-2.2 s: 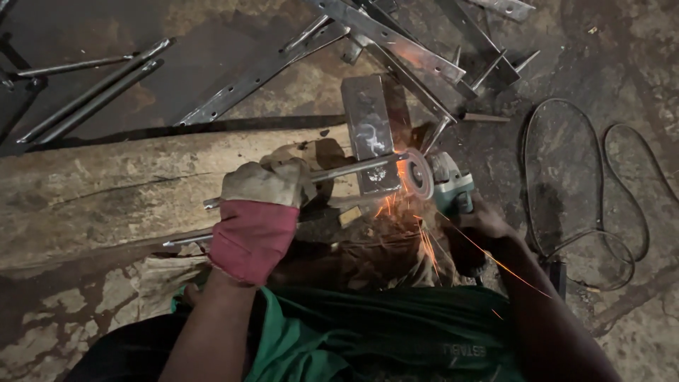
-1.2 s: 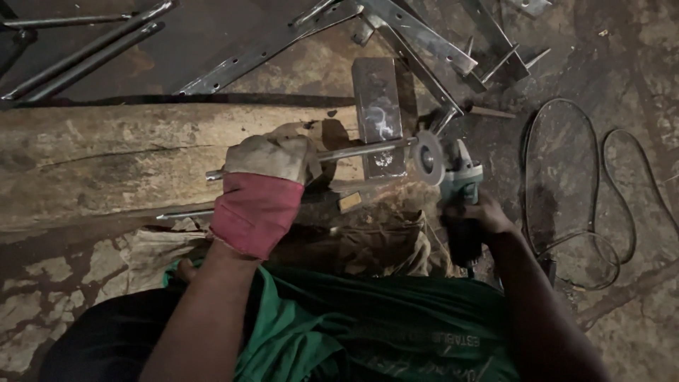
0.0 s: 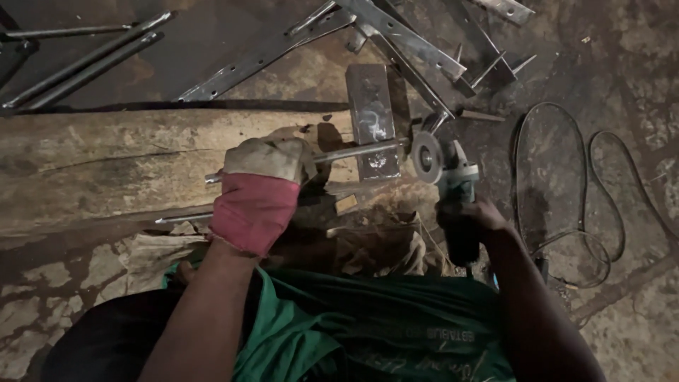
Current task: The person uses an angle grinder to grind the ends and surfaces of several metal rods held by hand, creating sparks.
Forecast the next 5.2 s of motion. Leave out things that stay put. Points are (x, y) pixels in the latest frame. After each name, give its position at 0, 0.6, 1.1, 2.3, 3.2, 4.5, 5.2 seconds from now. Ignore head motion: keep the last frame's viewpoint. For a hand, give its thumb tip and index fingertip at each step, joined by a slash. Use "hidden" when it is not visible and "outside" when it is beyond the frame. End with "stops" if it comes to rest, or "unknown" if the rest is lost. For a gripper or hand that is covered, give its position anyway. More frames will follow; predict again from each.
teal angle grinder: (457, 193) (452, 195) (450, 188) (455, 176) (514, 151) (515, 147) (516, 142)
round steel rod: (308, 160) (307, 161) (306, 162) (311, 155) (321, 146) (326, 119) (332, 134)
left hand: (256, 149)/(260, 150) (297, 160)/(298, 147) (250, 161)/(274, 144) (303, 158)/(301, 145) (319, 148)/(344, 136) (289, 165)/(291, 145) (343, 144)/(329, 125)
right hand: (449, 209)/(442, 201) (444, 213)/(439, 196) (437, 205)/(444, 194) (446, 190)/(447, 173) (496, 156)/(502, 144) (504, 148)/(510, 135) (500, 147)/(508, 131)

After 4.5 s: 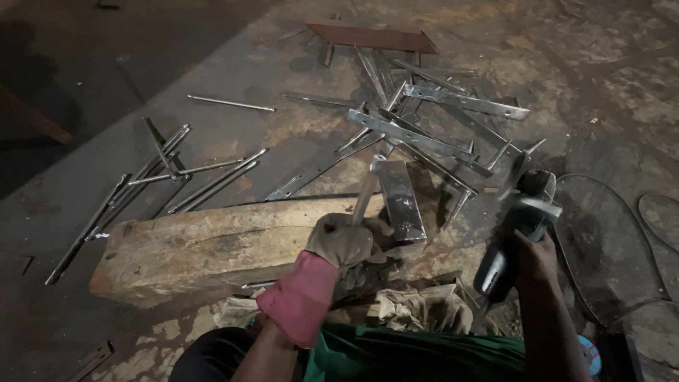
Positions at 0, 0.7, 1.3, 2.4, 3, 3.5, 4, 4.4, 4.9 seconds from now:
teal angle grinder: (520, 227) (519, 223) (505, 267) (478, 275) (482, 270) (457, 274) (484, 256) (510, 258) (485, 259)
round steel rod: (355, 223) (349, 225) (335, 244) (331, 230) (324, 224) (336, 234) (347, 243) (354, 249) (362, 238)
left hand: (330, 259)/(332, 245) (355, 229)/(348, 220) (343, 240)/(351, 242) (334, 222)/(332, 220) (317, 212)/(297, 221) unknown
right hand: (508, 229)/(513, 219) (505, 228)/(511, 215) (502, 284)/(495, 271) (471, 294)/(469, 280) (481, 286)/(480, 268) (462, 288)/(462, 266) (477, 275)/(475, 264) (501, 266)/(508, 254) (479, 274)/(474, 257)

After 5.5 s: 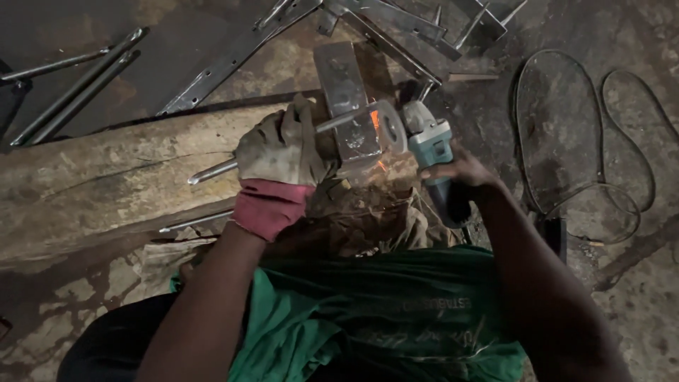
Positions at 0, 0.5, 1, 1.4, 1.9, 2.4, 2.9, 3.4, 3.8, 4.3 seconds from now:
left hand: (309, 145)/(298, 101) (276, 143)/(290, 117) (251, 145)/(286, 116) (251, 152)/(276, 126) (309, 155)/(295, 108) (315, 162)/(293, 117) (313, 157)/(301, 126) (304, 158)/(301, 129) (305, 149)/(289, 107) (323, 154)/(287, 100)

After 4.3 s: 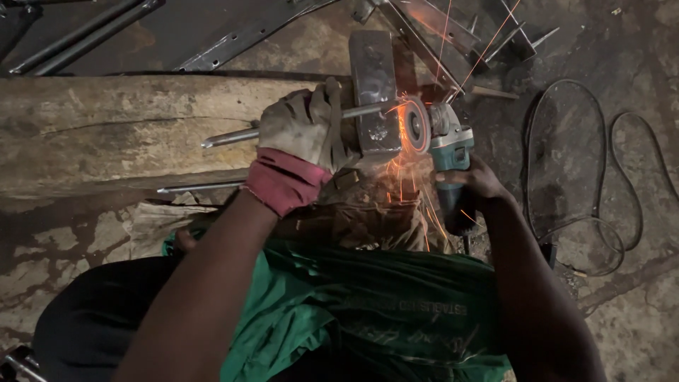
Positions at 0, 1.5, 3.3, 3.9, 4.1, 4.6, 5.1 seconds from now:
left hand: (346, 137)/(321, 72) (332, 141)/(321, 116) (285, 113)/(305, 88) (325, 124)/(310, 106) (331, 129)/(315, 107) (349, 133)/(313, 93) (351, 128)/(317, 64)
right hand: (440, 178)/(440, 159) (438, 193)/(435, 174) (436, 178)/(439, 156) stops

